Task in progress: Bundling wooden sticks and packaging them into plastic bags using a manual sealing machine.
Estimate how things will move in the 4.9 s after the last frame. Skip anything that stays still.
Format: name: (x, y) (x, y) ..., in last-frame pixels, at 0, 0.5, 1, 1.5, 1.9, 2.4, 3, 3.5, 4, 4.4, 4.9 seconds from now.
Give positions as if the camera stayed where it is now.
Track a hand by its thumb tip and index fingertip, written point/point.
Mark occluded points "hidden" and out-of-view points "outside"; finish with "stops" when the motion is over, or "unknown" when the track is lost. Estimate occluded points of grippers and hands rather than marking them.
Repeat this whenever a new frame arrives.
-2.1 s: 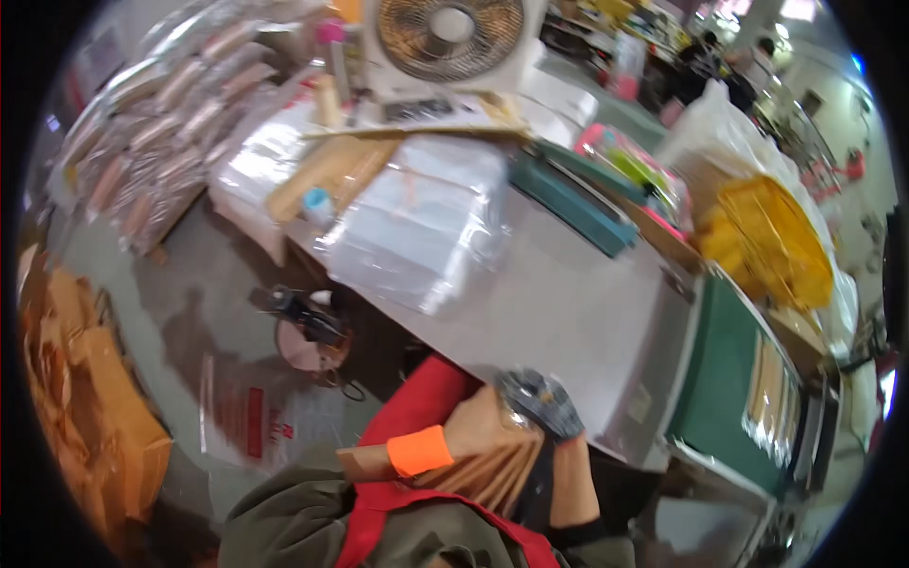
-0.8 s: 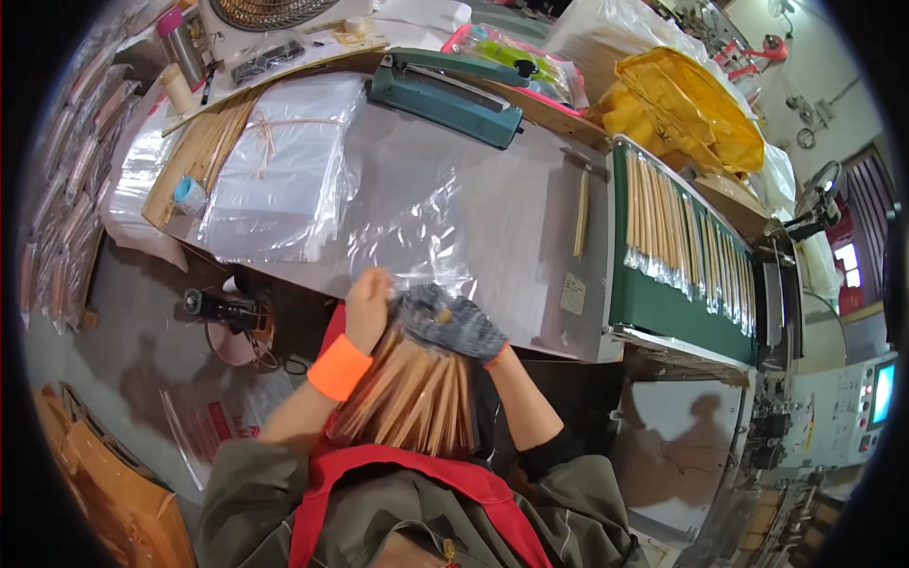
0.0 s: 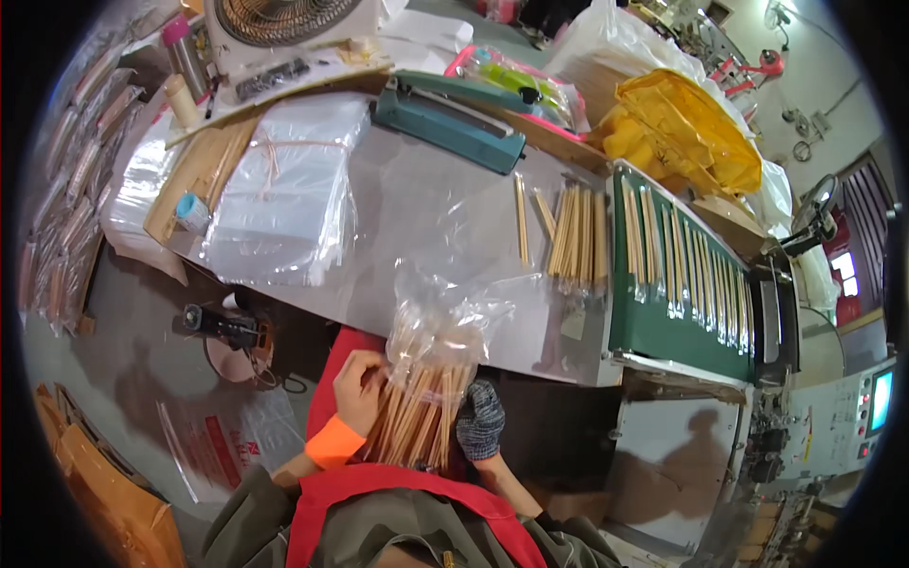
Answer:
bundle of wrapped wooden sticks: (419, 405) (447, 308) (454, 244) (419, 250) (432, 260) (431, 205) (473, 170) hidden hidden hidden hidden
clear plastic bag: (440, 327) (448, 317) (468, 229) (419, 232) (442, 228) (437, 193) (474, 166) hidden hidden hidden hidden
teal manual heat sealer: (454, 121) (454, 121) (454, 121) (454, 121) (453, 112) (448, 120) (461, 108) (447, 100) (441, 98) (441, 93) (465, 100)
large plastic bag with red print: (227, 443) (227, 443) (227, 443) (227, 443) (227, 443) (227, 443) (227, 443) (198, 433) (189, 438) (193, 441) (171, 429)
left hand: (381, 379)/(382, 372) (359, 297)/(371, 287) (381, 160)/(377, 148) (418, 260)/(377, 183) (441, 191)/(443, 188) (419, 151)/(416, 149) (321, 459)/(321, 463) (321, 437)/(314, 440) (295, 438)/(289, 442) (297, 437)/(291, 440) (260, 436)/(262, 437)
right hand: (465, 407)/(465, 390) (501, 326)/(499, 310) (613, 215)/(612, 193) (454, 216)/(456, 192) (524, 96)/(526, 89) (517, 122)/(519, 108) (533, 123)/(532, 116) (475, 161)/(478, 171) (471, 160)/(469, 172) (478, 156)/(468, 161) (476, 153)/(488, 142)

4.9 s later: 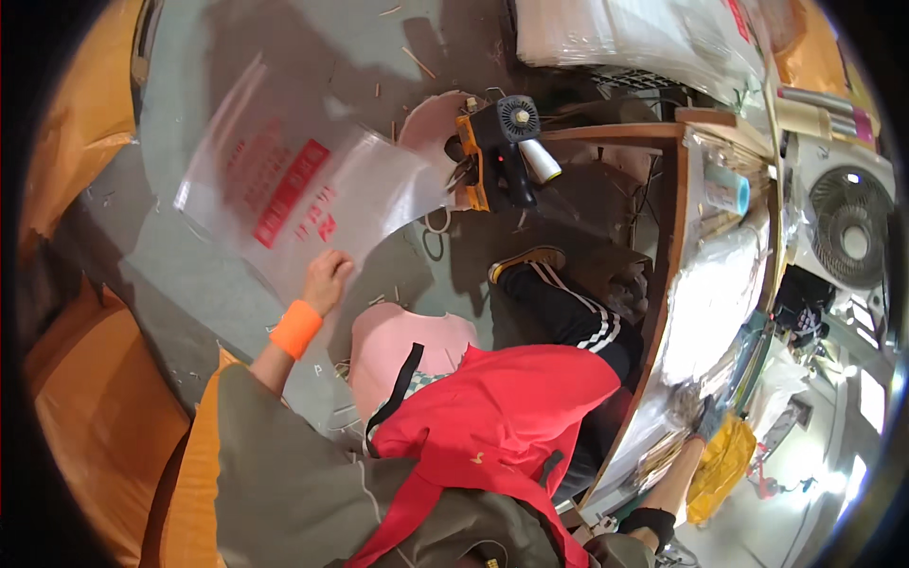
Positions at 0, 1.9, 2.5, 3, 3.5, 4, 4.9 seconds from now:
bundle of wrapped wooden sticks: hidden (645, 357) (413, 371) (375, 373) hidden hidden hidden
clear plastic bag: hidden (652, 354) (418, 376) (377, 375) hidden hidden hidden
large plastic bag with red print: (298, 192) (486, 345) (511, 418) (492, 420) (553, 406) stops
joined strip of wrapped sticks: hidden hidden hidden hidden (638, 537) (641, 487) (634, 430)
left hand: (353, 265)/(352, 265) (492, 365)/(492, 362) (479, 416)/(485, 394) (460, 504)/(464, 514) (572, 460)/(587, 448) (664, 387)/(681, 383) (604, 447)/(611, 428)
right hand: (718, 397)/(722, 392) (681, 445)/(689, 421) (477, 384)/(466, 369) (445, 432)/(436, 416) (626, 508)/(638, 512) (604, 521)/(604, 526) (579, 447)/(585, 428)

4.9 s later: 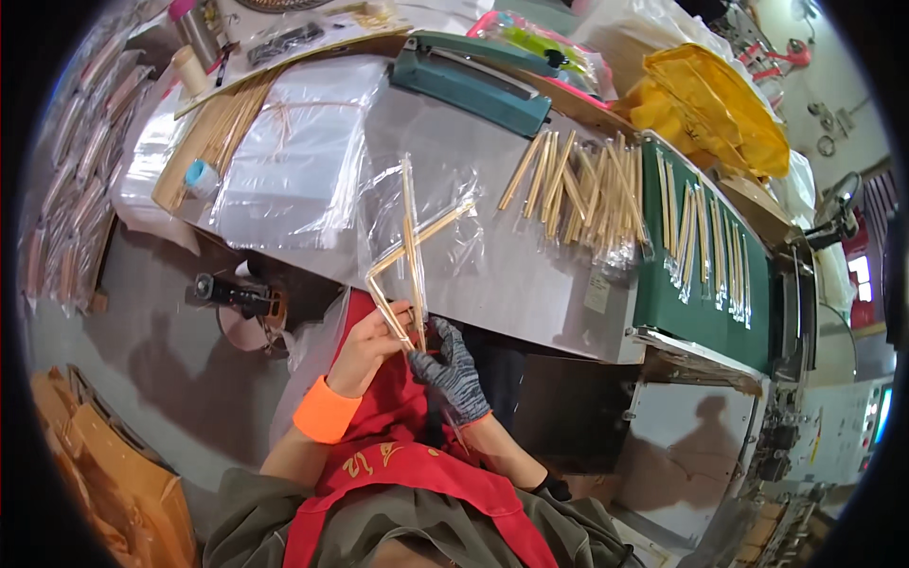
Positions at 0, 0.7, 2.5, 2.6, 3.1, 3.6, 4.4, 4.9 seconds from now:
joined strip of wrapped sticks: (415, 277) (453, 215) (427, 220) (427, 220) (427, 220) (441, 221) (452, 208) (557, 421)
few wrapped wooden sticks: hidden hidden hidden hidden (242, 105) (284, 119) (459, 54) (531, 174)
left hand: (401, 327)/(410, 303) (403, 367)/(416, 375) (241, 124)/(236, 117) (252, 128)/(245, 127) (221, 114)/(216, 119) (265, 153)/(264, 157) (466, 55)/(467, 58) (524, 197)/(521, 200)
right hand: (415, 349)/(428, 324) (449, 245)/(445, 256) (530, 83)/(543, 65) (538, 88)/(556, 69) (488, 145)/(516, 147) (423, 204)/(439, 197) (448, 177)/(452, 183) (541, 441)/(547, 435)

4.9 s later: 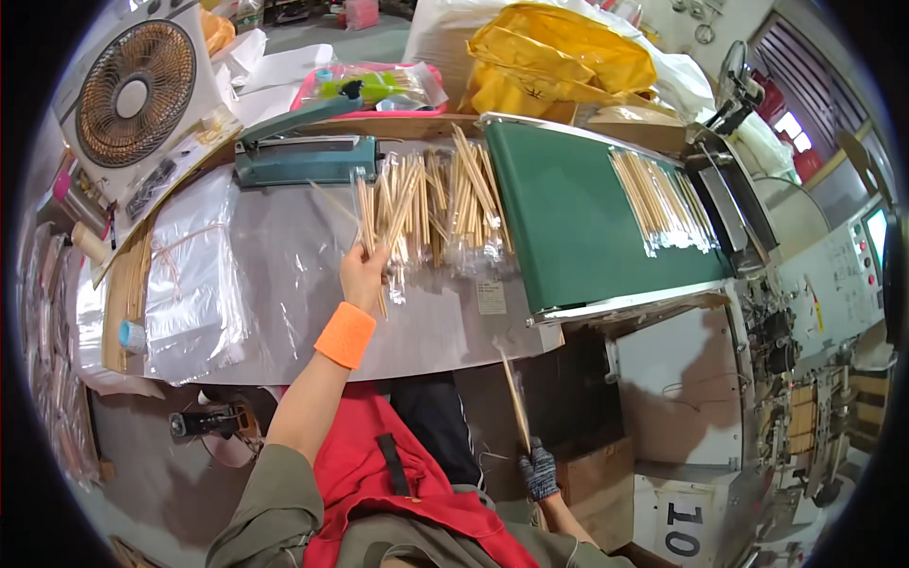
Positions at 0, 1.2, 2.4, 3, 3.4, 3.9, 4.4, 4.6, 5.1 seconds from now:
clear plastic bag: (291, 291) (291, 291) (291, 291) (291, 291) (291, 291) (222, 265) (296, 325) (352, 350) (346, 353)
bundle of wrapped wooden sticks: (440, 210) (421, 225) (380, 240) (372, 431) (371, 443) (364, 443) (370, 449) (366, 442) (364, 434)
left hand: (383, 244)/(383, 248) (294, 230)/(282, 213) (381, 201)/(356, 209) (370, 434)/(332, 383) (380, 397)/(340, 372) (252, 313)/(256, 313) (336, 396)/(338, 396) (339, 470)/(338, 472) (325, 411)/(320, 407)
right hand: (518, 449)/(522, 442) (443, 161)/(490, 161) (393, 194)/(395, 195) (393, 422)/(395, 389) (343, 382)/(330, 365) (351, 366)/(343, 361) (335, 373)/(333, 336) (389, 464)/(401, 408) (404, 406)/(397, 380)

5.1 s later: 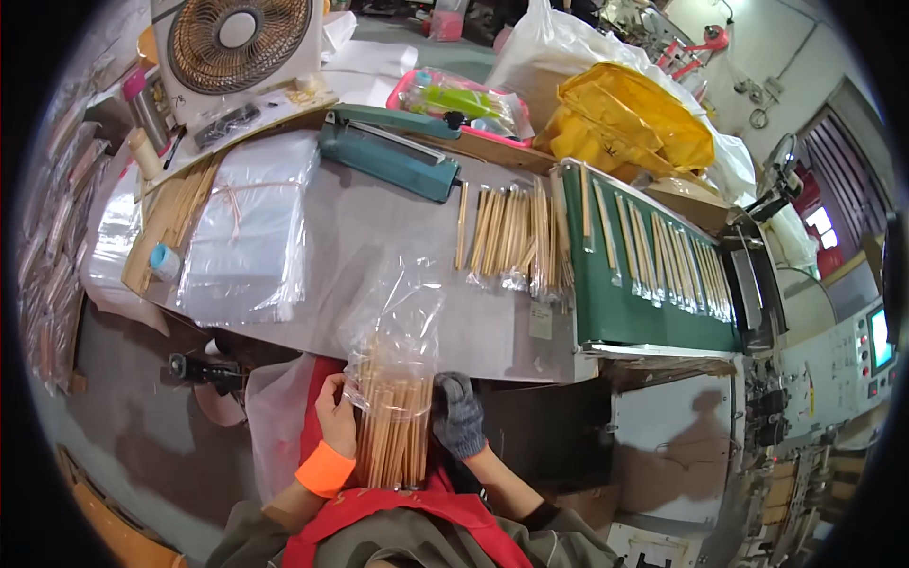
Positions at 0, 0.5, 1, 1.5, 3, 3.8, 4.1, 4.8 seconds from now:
large plastic bag with red print: (277, 419) (277, 419) (277, 419) hidden (284, 408) (277, 505) (290, 481) (306, 476)
clear plastic bag: (395, 341) (402, 371) (403, 213) (393, 247) (390, 226) (302, 325) (263, 438) hidden
bundle of wrapped wooden sticks: (391, 423) (403, 373) (404, 246) (393, 273) (386, 229) (303, 326) (267, 437) hidden
left hand: (356, 392)/(353, 387) (329, 362)/(338, 351) (290, 150)/(285, 140) (374, 224)/(351, 193) (275, 453)/(255, 420) (300, 417)/(298, 394) (295, 551)/(283, 524) outside
right hand: (438, 405)/(440, 378) (461, 369)/(463, 361) (511, 218)/(511, 210) (430, 211)/(429, 194) (405, 208)/(416, 196) (366, 345)/(341, 320) (292, 408)/(272, 374) (356, 429)/(344, 425)

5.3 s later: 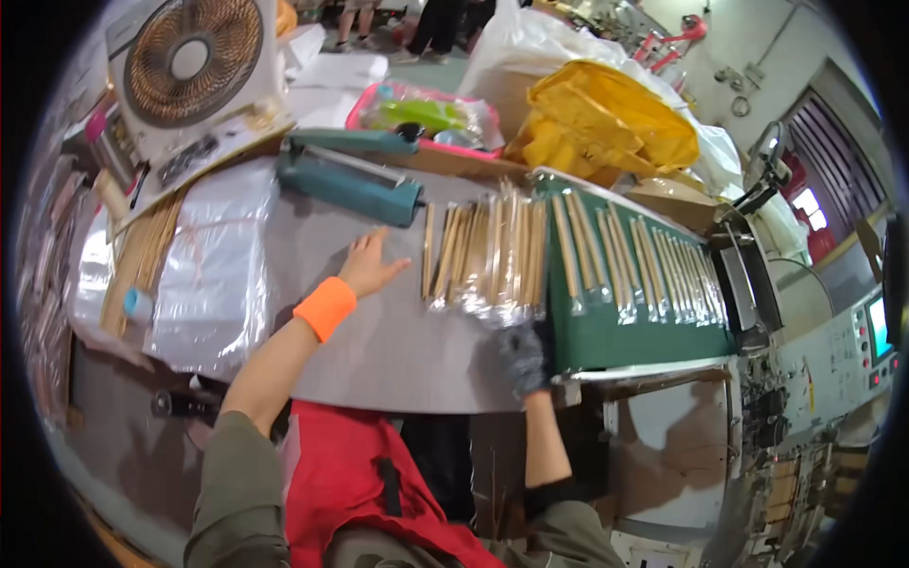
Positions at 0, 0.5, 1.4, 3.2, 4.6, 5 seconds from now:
bundle of wrapped wooden sticks: (490, 256) (479, 237) (339, 272) (401, 273) (368, 373) (353, 462)
small blue tape roll: (138, 302) (138, 302) (132, 315) (128, 320) stops
left hand: (397, 263)/(379, 234) (475, 281)/(444, 243) (144, 333)/(132, 307) (362, 291)/(333, 253) (382, 418)/(330, 350) (358, 469)/(344, 416)
right hand: (499, 342)/(517, 326) (481, 299)/(503, 287) (158, 316)/(146, 311) (608, 254)/(613, 253) (394, 394)/(407, 365) (370, 414)/(374, 349)

